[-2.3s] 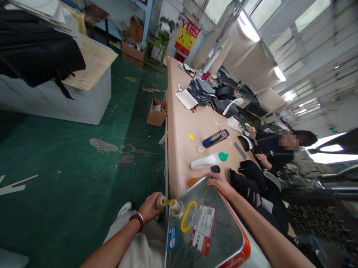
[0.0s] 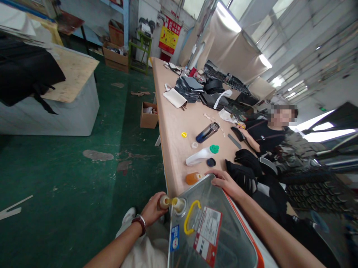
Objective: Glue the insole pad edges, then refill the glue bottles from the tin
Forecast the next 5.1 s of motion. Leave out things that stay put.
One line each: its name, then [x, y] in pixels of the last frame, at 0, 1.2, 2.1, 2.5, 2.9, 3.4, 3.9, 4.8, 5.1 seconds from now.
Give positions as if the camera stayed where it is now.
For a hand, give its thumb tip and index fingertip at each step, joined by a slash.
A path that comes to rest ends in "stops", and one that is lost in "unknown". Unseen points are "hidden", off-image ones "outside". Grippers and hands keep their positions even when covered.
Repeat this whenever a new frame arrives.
large metal glue tin: [211, 227] [230, 235] [234, 234] [233, 230] [231, 228] [229, 224] stops
small amber glue bottle: [164, 202] [175, 200] [178, 199] [178, 194] [180, 193] [181, 191] [182, 188] [179, 195] [173, 198]
left hand: [166, 211]/[166, 195] [178, 209]/[178, 193] [178, 207]/[181, 192] [176, 202]/[181, 189] [177, 200]/[183, 187] [177, 198]/[183, 187] [181, 193]/[184, 182] [176, 202]/[183, 190] [170, 205]/[178, 191]
right hand: [213, 182]/[205, 177] [238, 192]/[228, 182] [244, 193]/[234, 182] [242, 191]/[233, 181] [240, 188]/[231, 179] [237, 186]/[228, 179] stops

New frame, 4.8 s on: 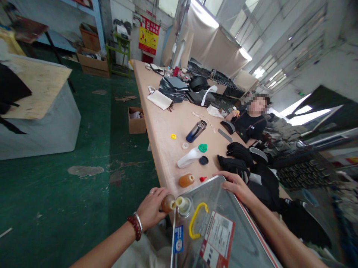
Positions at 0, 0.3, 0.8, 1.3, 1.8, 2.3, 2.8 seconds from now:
large metal glue tin: [217, 227] [218, 228] [218, 228] [232, 229] [273, 252] outside outside
small amber glue bottle: [168, 203] [163, 208] [169, 181] [144, 142] [167, 157] [176, 155] [177, 156]
left hand: [165, 212]/[172, 198] [160, 216]/[167, 200] [170, 188]/[172, 175] [153, 149]/[147, 139] [173, 161]/[169, 153] [182, 157]/[177, 150] [181, 161]/[175, 151]
right hand: [222, 186]/[214, 179] [224, 187]/[215, 179] [224, 187]/[216, 178] [241, 193]/[230, 181] [302, 226]/[287, 208] outside/[333, 259] outside/[339, 264]

